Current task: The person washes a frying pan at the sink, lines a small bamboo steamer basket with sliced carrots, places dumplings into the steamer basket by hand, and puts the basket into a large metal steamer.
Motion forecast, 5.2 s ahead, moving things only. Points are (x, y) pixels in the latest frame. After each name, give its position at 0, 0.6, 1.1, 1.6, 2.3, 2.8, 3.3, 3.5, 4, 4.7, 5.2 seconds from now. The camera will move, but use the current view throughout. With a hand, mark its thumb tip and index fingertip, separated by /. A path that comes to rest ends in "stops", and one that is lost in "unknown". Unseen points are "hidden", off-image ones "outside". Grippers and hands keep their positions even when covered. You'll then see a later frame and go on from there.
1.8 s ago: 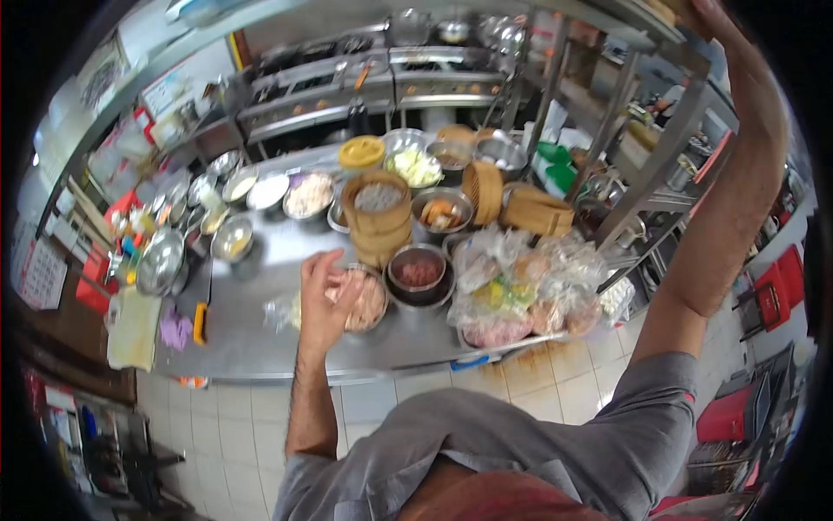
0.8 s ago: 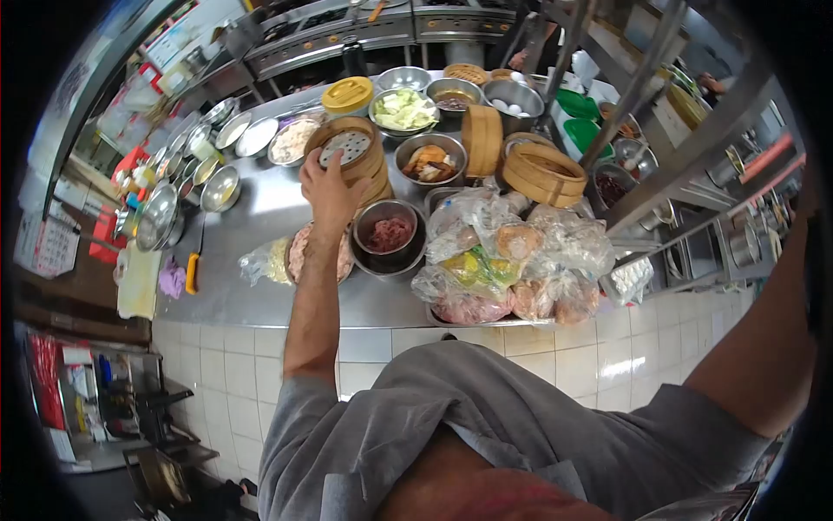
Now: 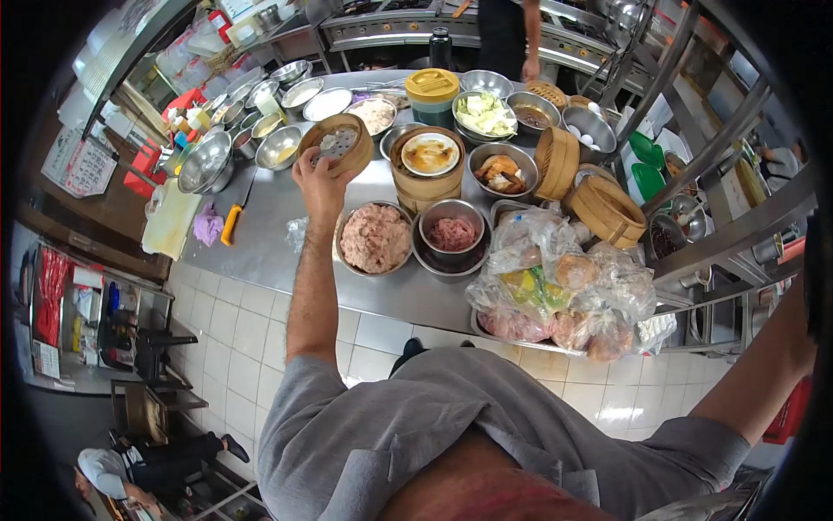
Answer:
bamboo steamer basket with metal liner: (337, 146) (436, 146) (430, 146) (422, 146) (422, 146) (422, 146) hidden hidden hidden hidden hidden
wide bamboo steamer basket: (607, 211) (607, 211) (604, 207) (656, 199) (634, 241) (610, 225) (616, 228) stops
perforated metal steamer disc: hidden hidden hidden (604, 195) (600, 185) (536, 165) (370, 228) (321, 265) (261, 300) (204, 377) (238, 236)
left hand: (352, 174)/(335, 161) (432, 178)/(425, 156) (440, 182)/(435, 152) (598, 201)/(602, 197) (607, 167)/(602, 160) (526, 166)/(515, 151) (348, 245)/(337, 240) (306, 285)/(297, 285) (243, 322)/(238, 321) (190, 389)/(186, 389) (213, 241)/(210, 231)

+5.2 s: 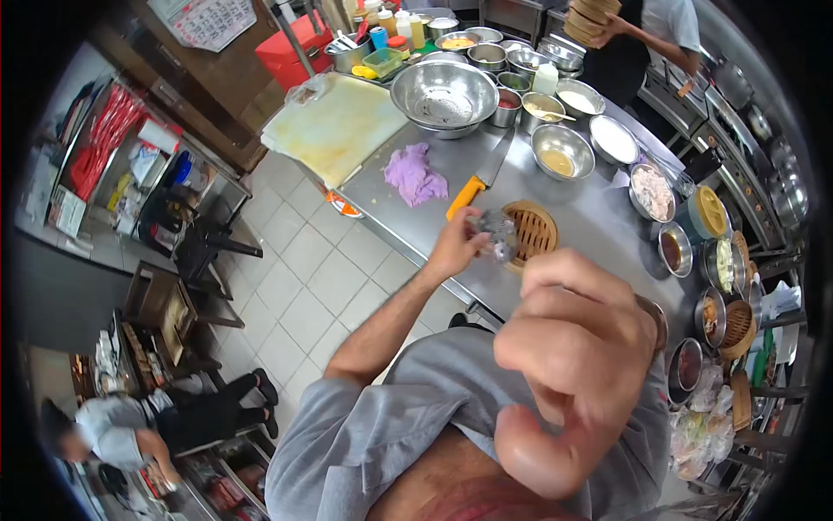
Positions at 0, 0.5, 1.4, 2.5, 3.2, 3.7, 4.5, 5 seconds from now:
perforated metal steamer disc: (496, 236) (527, 235) stops
round carrot slices: hidden hidden (456, 43) hidden (542, 220) (526, 247) (528, 241) (530, 237)
left hand: (486, 236)/(478, 214) (512, 207)/(517, 195) (447, 40)/(453, 39) (463, 33)/(459, 33) (534, 193)/(540, 193) (538, 229)/(544, 227) (533, 236)/(542, 226) outside
right hand: (511, 420)/(503, 393) (420, 132)/(407, 97) (474, 167)/(476, 146) (466, 199)/(477, 177) (533, 220)/(542, 217) (525, 249)/(530, 242) (525, 246)/(527, 242) (536, 246)/(546, 242)

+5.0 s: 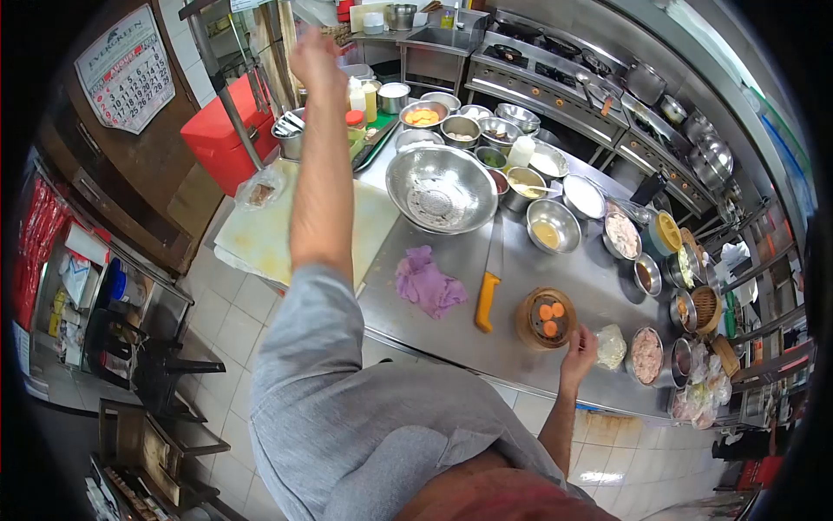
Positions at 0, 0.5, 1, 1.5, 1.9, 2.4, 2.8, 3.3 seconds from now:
white paper order ticket: hidden (358, 11) (359, 7) (360, 4) (361, 2) outside outside hidden
left hand: (314, 28)/(315, 28) outside outside outside outside outside/(282, 7) outside outside
right hand: (576, 333)/(581, 326) (504, 317)/(508, 312) (514, 321)/(519, 317) (515, 328)/(519, 324) (513, 331)/(516, 327) (512, 335)/(516, 332) (529, 340)/(531, 337) (758, 289)/(767, 281)

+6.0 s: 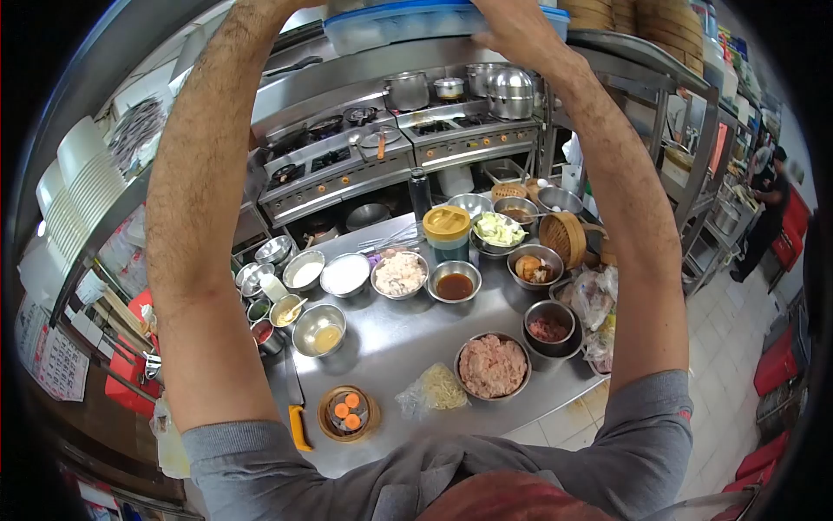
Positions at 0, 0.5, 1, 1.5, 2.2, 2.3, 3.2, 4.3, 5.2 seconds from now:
clear plastic dumpling container: (442, 34) (450, 27) outside (756, 136) outside outside (366, 453) (354, 428) (354, 428)
blue plastic lid: (442, 13) (444, 6) outside hidden outside outside (352, 453) (354, 426) (265, 384)
knife with orange handle: (295, 408) (295, 408) (295, 408) (295, 408) (295, 408) (295, 408) (272, 410) (270, 409) hidden
left hand: outside (312, 14)/outside outside (376, 32)/outside (283, 465)/(286, 444) (292, 466)/(304, 456) (296, 422)/(294, 413) (300, 424)/(304, 431) (216, 388)/(223, 397)

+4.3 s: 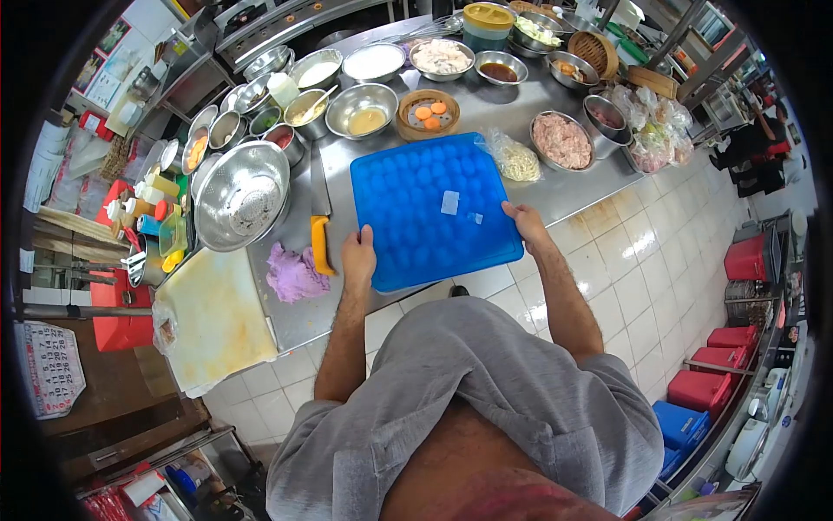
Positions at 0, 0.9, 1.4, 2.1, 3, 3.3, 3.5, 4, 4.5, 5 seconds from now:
blue plastic lid: (435, 210) (358, 148) (282, 191) (259, 227) (268, 222) (278, 214) (272, 217) (257, 249) (261, 241) (269, 221)
white dumpling: hidden (467, 233) (465, 240) (421, 108) stops
white dumpling: hidden (458, 248) (458, 248) (458, 248) (460, 240) (469, 229) (461, 147) (430, 116) stops
left hand: (368, 224)/(367, 236) (274, 182)/(284, 195) (207, 267)/(220, 267) (206, 335)/(214, 326) (211, 307)/(220, 300) (216, 296)/(227, 289) (214, 306)/(225, 299) (216, 343)/(225, 334) (218, 332)/(226, 326) (214, 305)/(221, 298)
right hand: (505, 201)/(508, 211) (519, 217)/(521, 207) (473, 250)/(464, 234) (420, 107)/(427, 93) (460, 254)/(459, 236) (467, 239)/(465, 213) (454, 153)/(452, 147) (433, 120)/(427, 104) (437, 117)/(430, 107) (494, 221)/(488, 209)

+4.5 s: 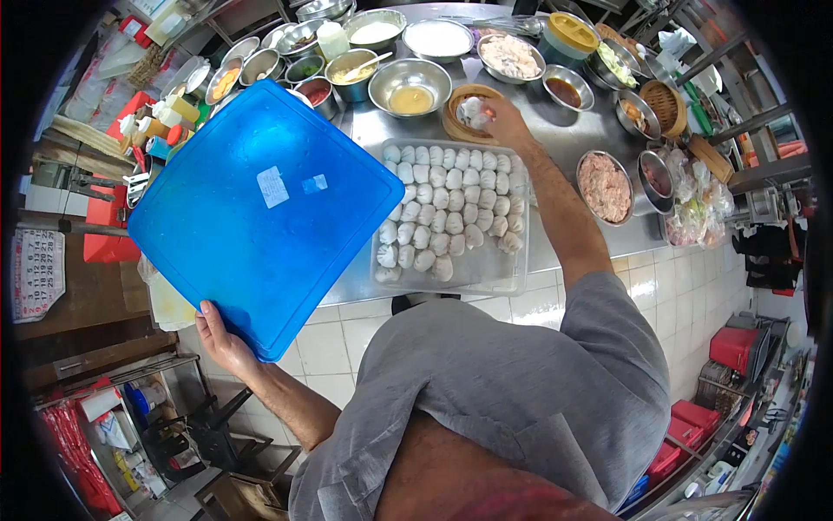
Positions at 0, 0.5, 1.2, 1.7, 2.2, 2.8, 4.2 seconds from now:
blue plastic lid: (264, 214) (278, 191) (282, 187) (313, 202) (338, 198) (428, 219) (462, 235)
white dumpling: (512, 242) (505, 243) (519, 171) (494, 102) stops
left hand: (201, 305)/(211, 297) (201, 273)/(211, 263) (206, 273)/(216, 264) (240, 285)/(249, 276) (262, 275)/(272, 268) (341, 238)/(345, 246) (381, 263)/(381, 258)
right hand: (489, 122)/(484, 109) (512, 249)/(510, 235) (513, 183)/(514, 161) (497, 108)/(484, 92) (494, 114)/(478, 95) (552, 192)/(552, 179) (536, 262)/(531, 256)

